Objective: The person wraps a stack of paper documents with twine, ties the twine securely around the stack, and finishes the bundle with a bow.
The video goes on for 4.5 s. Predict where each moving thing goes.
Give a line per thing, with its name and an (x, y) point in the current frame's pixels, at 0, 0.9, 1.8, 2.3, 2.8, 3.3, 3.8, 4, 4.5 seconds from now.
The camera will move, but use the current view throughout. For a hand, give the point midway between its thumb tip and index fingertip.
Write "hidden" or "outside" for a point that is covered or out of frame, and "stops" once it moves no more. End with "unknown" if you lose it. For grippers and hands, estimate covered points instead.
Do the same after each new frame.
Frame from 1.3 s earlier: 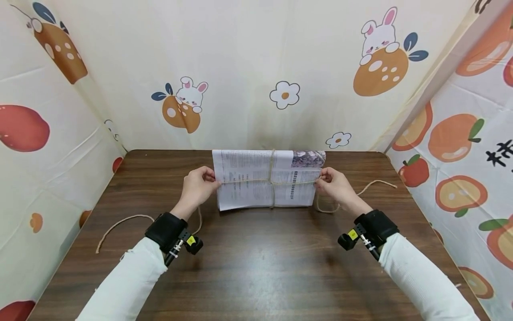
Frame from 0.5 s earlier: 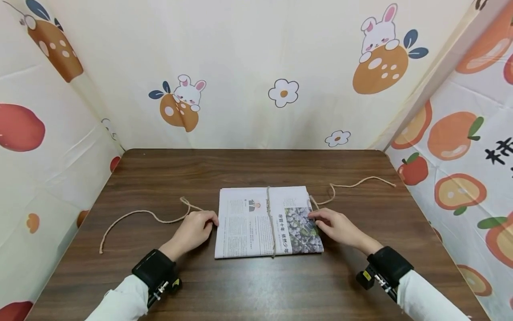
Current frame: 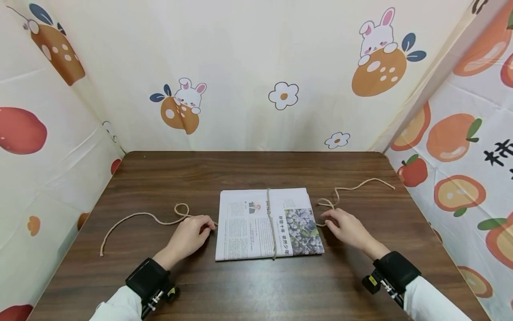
length of jute twine: (271, 218) (271, 218) (270, 218) (270, 217) (270, 215) (268, 208) stops
left hand: (209, 231) (177, 220) (173, 210) (202, 183) (245, 171) (259, 177) (261, 194) (261, 192) (261, 190)
right hand: (325, 221) (352, 238) (334, 217) (308, 203) (267, 187) (266, 188) (273, 184) (275, 182) (285, 192)

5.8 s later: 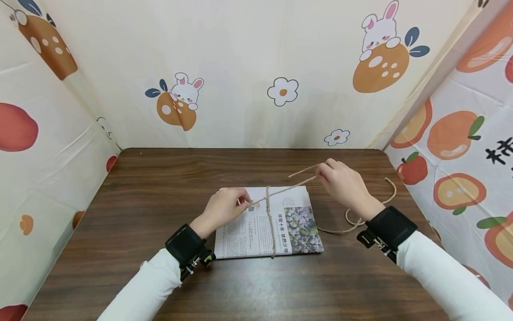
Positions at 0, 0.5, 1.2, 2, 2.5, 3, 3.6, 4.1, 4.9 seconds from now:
length of jute twine: (268, 198) (269, 211) stops
left hand: (248, 205) (230, 217) (227, 221) (222, 220) (223, 221) (222, 222) (222, 217) (238, 197) (271, 192)
right hand: (321, 176) (325, 202) (327, 206) (377, 209) (376, 219) (390, 191) (376, 153) (330, 155) (294, 171)

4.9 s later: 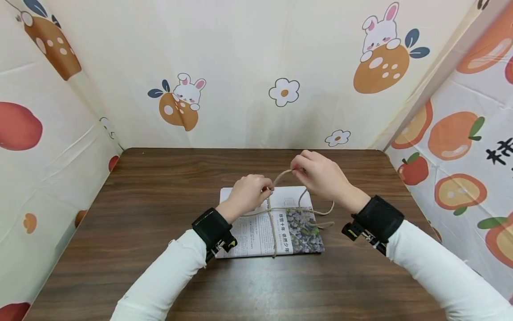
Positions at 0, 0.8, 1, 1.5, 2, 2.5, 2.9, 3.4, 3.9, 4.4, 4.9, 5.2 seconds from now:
left hand: (272, 191) (257, 172) (252, 168) (247, 184) (251, 195) (252, 198) (252, 202) (259, 211) (259, 213) (255, 209) (276, 222) (275, 222)
right hand: (295, 171) (288, 190) (282, 215) (283, 224) (276, 228) (274, 229) (273, 228) (274, 225) (277, 229) (283, 230) (287, 217) (290, 212)

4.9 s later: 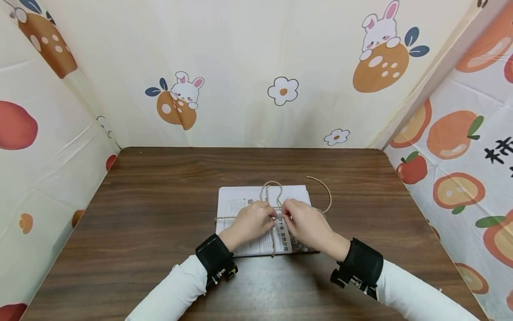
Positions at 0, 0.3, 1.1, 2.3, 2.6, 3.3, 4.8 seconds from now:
left hand: (275, 222) (274, 221) (273, 214) (258, 214) (243, 217) (194, 228) (253, 223)
right hand: (286, 217) (289, 211) (316, 198) (316, 210) (320, 205) (323, 202) (302, 205)

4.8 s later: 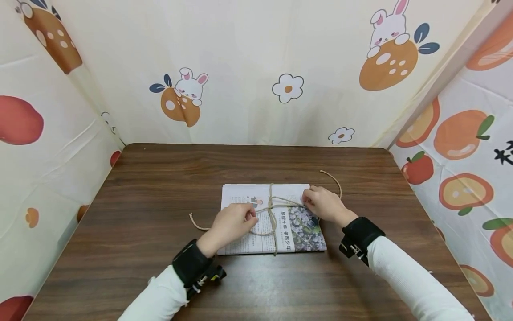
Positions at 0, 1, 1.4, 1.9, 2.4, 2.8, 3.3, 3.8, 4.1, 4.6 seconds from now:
left hand: (256, 221) (265, 216) (255, 224) (254, 229) (249, 236) (250, 234) (246, 224) (249, 215) (257, 211) (270, 208)
right hand: (306, 204) (296, 208) (299, 202) (299, 200) (302, 205) (303, 204) (309, 204) (314, 200) (314, 200) (309, 200)

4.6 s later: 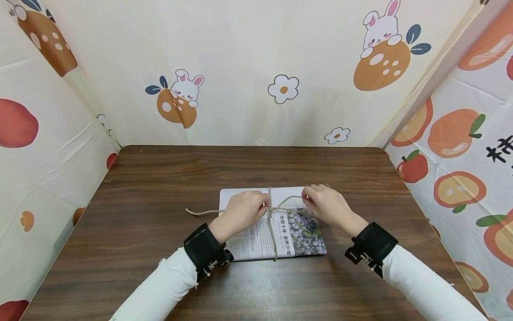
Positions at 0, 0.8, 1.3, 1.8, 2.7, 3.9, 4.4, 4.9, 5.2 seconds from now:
left hand: (267, 208) (265, 206) (262, 206) (259, 207) (261, 208) (262, 211) (255, 211) (252, 214) (250, 221)
right hand: (305, 200) (292, 201) (274, 200) (274, 208) (268, 213) (271, 211) (274, 209) (270, 217) (267, 218)

